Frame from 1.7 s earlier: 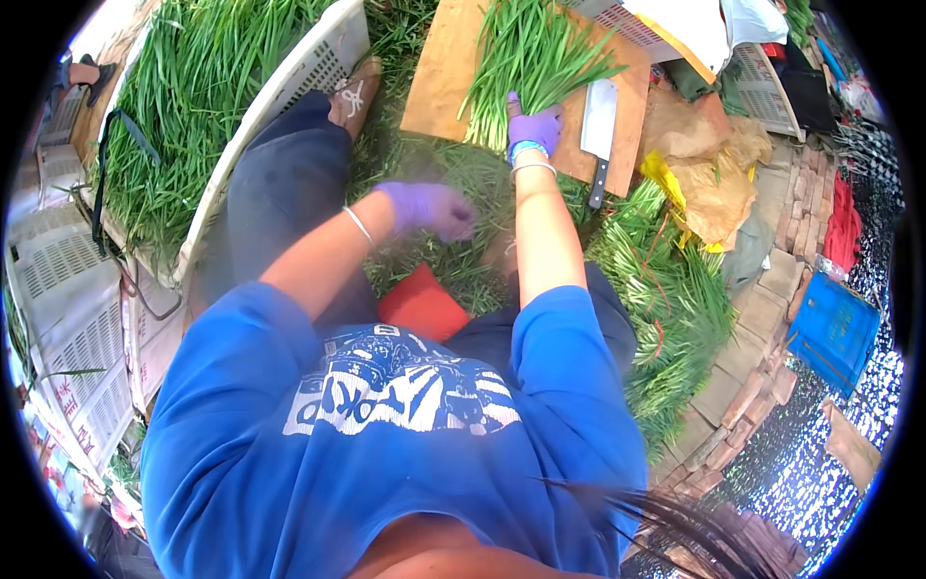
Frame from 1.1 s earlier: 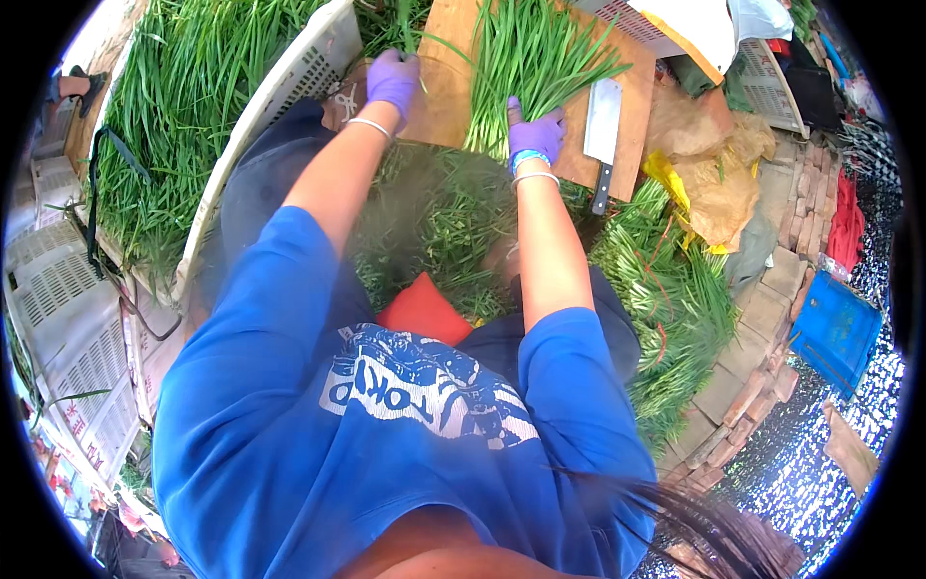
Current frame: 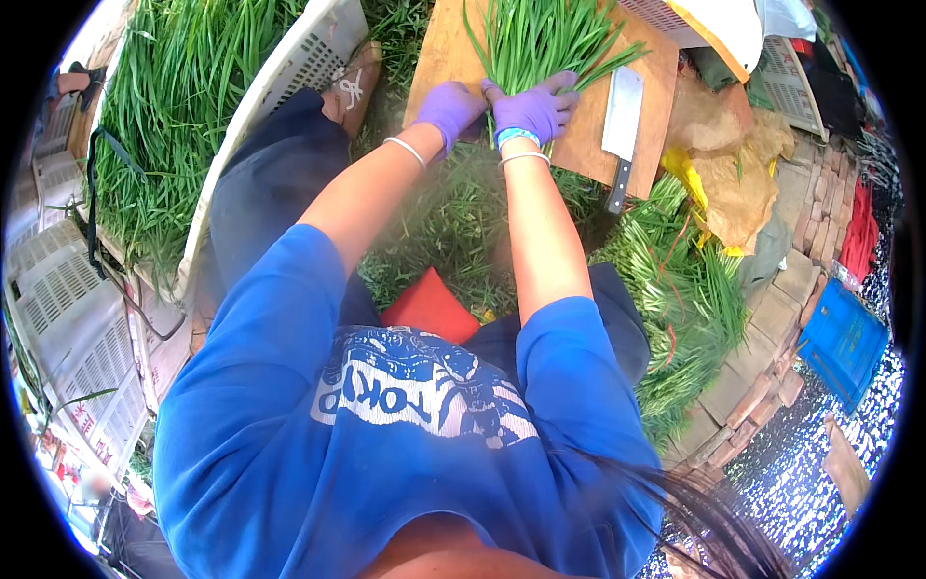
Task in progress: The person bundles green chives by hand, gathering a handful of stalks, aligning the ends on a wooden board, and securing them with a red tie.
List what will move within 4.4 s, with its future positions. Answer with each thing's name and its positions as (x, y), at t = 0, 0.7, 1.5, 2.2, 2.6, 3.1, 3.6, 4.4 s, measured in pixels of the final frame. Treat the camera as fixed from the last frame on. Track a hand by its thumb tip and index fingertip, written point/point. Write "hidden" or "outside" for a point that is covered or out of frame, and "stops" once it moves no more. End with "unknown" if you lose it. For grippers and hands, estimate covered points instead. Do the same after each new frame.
bunch of trimmed green chives: (538, 51) (532, 50) (527, 66) (535, 76) (534, 51) (529, 56) (565, 39) (543, 61)
left hand: (490, 105)/(483, 114) (475, 120)/(476, 102) (461, 198)/(455, 190) (462, 152)/(460, 131) (492, 105)/(489, 117) (429, 273)/(424, 266) (551, 91)/(508, 63) (280, 44)/(203, 14)
right hand: (491, 88)/(577, 81) (494, 82)/(577, 75) (495, 86)/(576, 73) (619, 82)/(648, 102) (495, 85)/(572, 72) (514, 75)/(587, 71) (551, 88)/(527, 75) (557, 162)/(565, 128)

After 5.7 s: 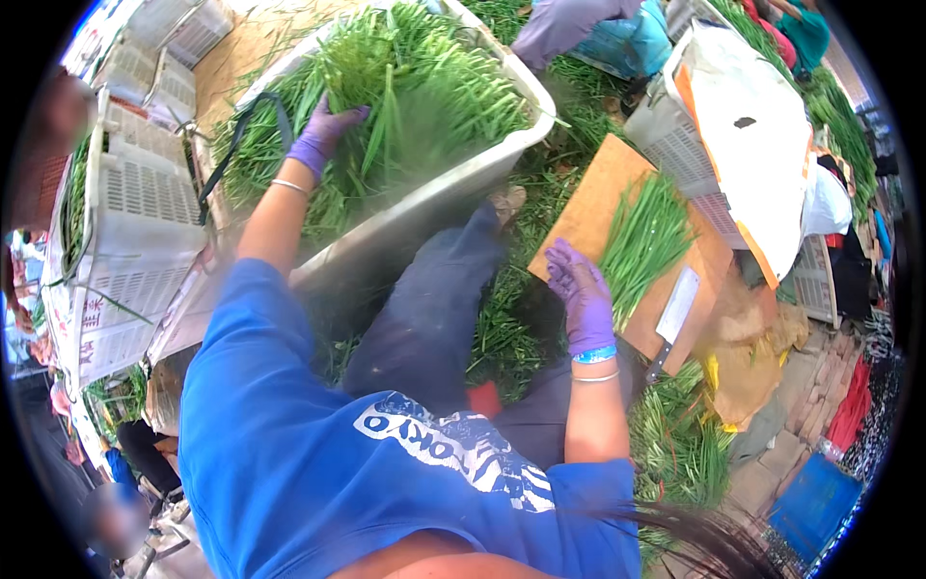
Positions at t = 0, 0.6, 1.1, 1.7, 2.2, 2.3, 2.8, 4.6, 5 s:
handful of long leafy chives: (362, 80) (323, 155) (286, 297) (536, 359) (559, 460) (580, 450) (641, 403) (600, 330) (587, 354)
left hand: (368, 112)/(360, 88) (398, 201)/(383, 164) (308, 332)/(305, 285) (480, 383)/(518, 363) (526, 425)/(545, 422) (537, 425)/(541, 421) (482, 369)/(516, 372) (525, 354)/(532, 340) (546, 352)/(564, 327)
right hand: (579, 253)/(564, 242) (317, 201)/(311, 101) (286, 405)/(255, 427) (576, 397)/(576, 345) (577, 510)/(565, 469) (624, 476)/(612, 447) (728, 439)/(715, 415) (658, 407)/(659, 379) (661, 423)/(661, 396)

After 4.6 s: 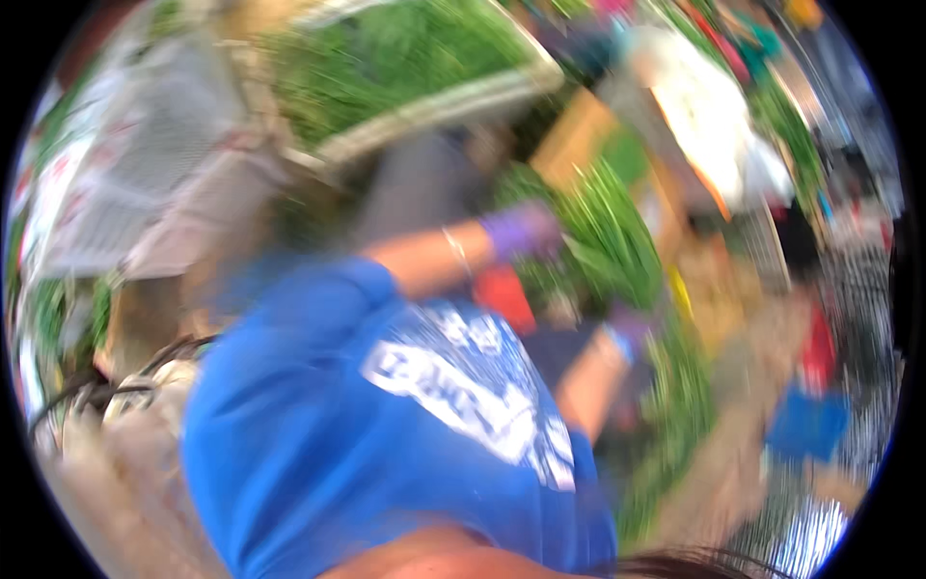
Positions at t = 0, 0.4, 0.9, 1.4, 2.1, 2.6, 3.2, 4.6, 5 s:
handful of long leafy chives: (611, 239) (611, 236) (627, 277) (609, 251) (608, 268) (621, 296) (615, 294) (623, 270) (630, 282)
left hand: (555, 253)/(559, 245) (584, 225)/(592, 215) (556, 268)/(555, 253) (557, 196)/(590, 216) (541, 261)/(551, 254) (550, 273)/(549, 255) (552, 277)/(550, 252) (557, 170)/(590, 194) (583, 246)/(589, 239)
right hand: (665, 296)/(660, 278) (672, 300)/(667, 278) (699, 321)/(697, 297) (680, 282)/(670, 260) (689, 299)/(679, 278) (706, 323)/(698, 304) (705, 319)/(697, 301) (703, 311)/(694, 288) (703, 333)/(696, 311)

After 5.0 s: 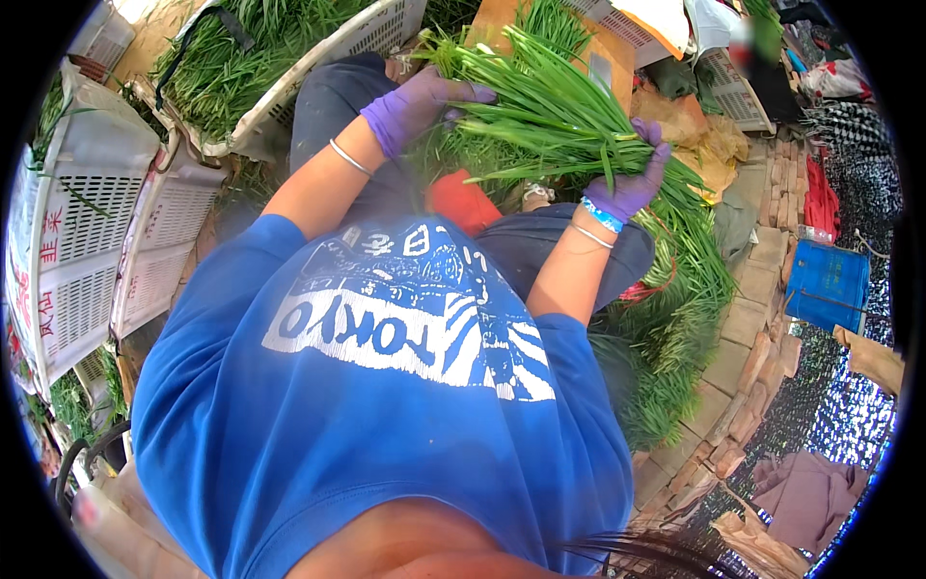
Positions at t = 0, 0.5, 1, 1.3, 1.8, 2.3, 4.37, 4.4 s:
handful of long leafy chives: (561, 116) (584, 134) (566, 135) (567, 131) (621, 151) (581, 152) (597, 182) (603, 183)
left hand: (488, 94)/(495, 85) (437, 61)/(468, 58) (492, 127)/(509, 112) (467, 101)/(481, 90) (370, 47)/(408, 11) (414, 62)/(508, 69) (469, 125)/(478, 113) (449, 108)/(456, 99)
right hand: (672, 153)/(655, 130) (688, 181)/(681, 162) (676, 166)/(673, 144) (674, 155)/(671, 133) (696, 183)/(698, 168) (695, 169)/(705, 147) (699, 214)/(710, 228) (704, 222)/(714, 236)

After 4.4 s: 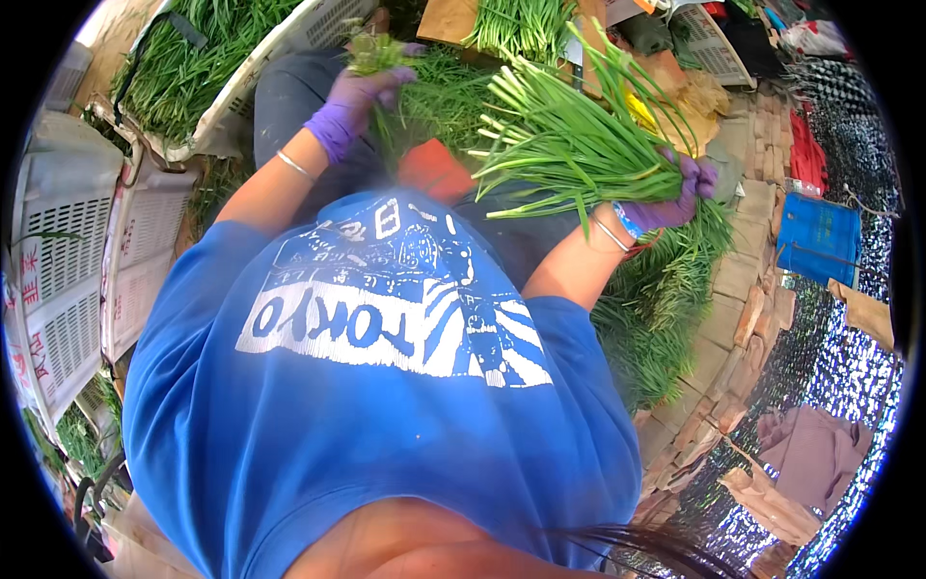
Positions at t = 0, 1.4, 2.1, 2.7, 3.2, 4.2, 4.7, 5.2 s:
handful of long leafy chives: (582, 142) (563, 123) (523, 116) (553, 142) (563, 54) (420, 25) (471, 52) (464, 51)
left hand: (413, 79)/(421, 69) (479, 121)/(493, 115) (454, 111)/(463, 88) (367, 53)/(373, 13) (495, 95)/outside (443, 21)/(447, 2) (398, 31)/(405, 14) outside
right hand: (692, 177)/(703, 192) (654, 138)/(669, 126) (648, 118)/(667, 106) (674, 141)/(701, 148) (545, 37)/(552, 16) (376, 133)/(374, 118) (414, 129)/(401, 116) (412, 140)/(397, 130)

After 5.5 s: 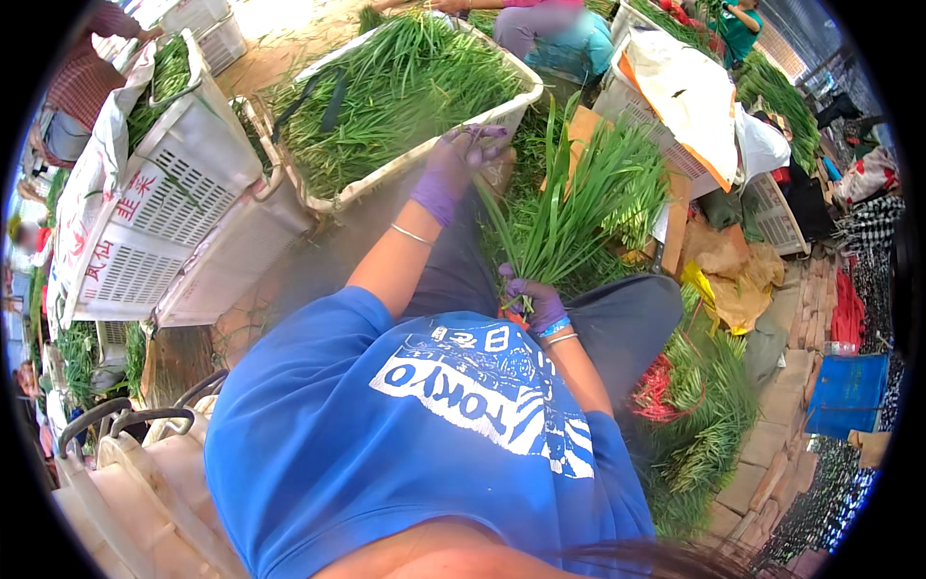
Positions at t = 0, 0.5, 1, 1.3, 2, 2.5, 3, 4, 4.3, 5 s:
handful of long leafy chives: (564, 217) (562, 225) (516, 206) (590, 218) (573, 223) (590, 223) (536, 210) (495, 199) (337, 76) hidden
left hand: (479, 130)/(492, 127) (434, 121)/(442, 123) (432, 108)/(514, 115) (416, 93)/(464, 74) (546, 172)/(544, 167) (497, 134)/(498, 132) (559, 209)/(571, 202) (498, 182)/(504, 176) (343, 43)/(355, 47) (381, 152)/(345, 114)
right hand: (518, 284)/(504, 273) (522, 286)/(512, 274) (508, 278)/(508, 264) (542, 276)/(538, 262) (531, 293)/(529, 277) (546, 283)/(546, 269) (552, 268)/(569, 249) (512, 271)/(547, 233) (595, 286)/(624, 258) (681, 268)/(686, 259)

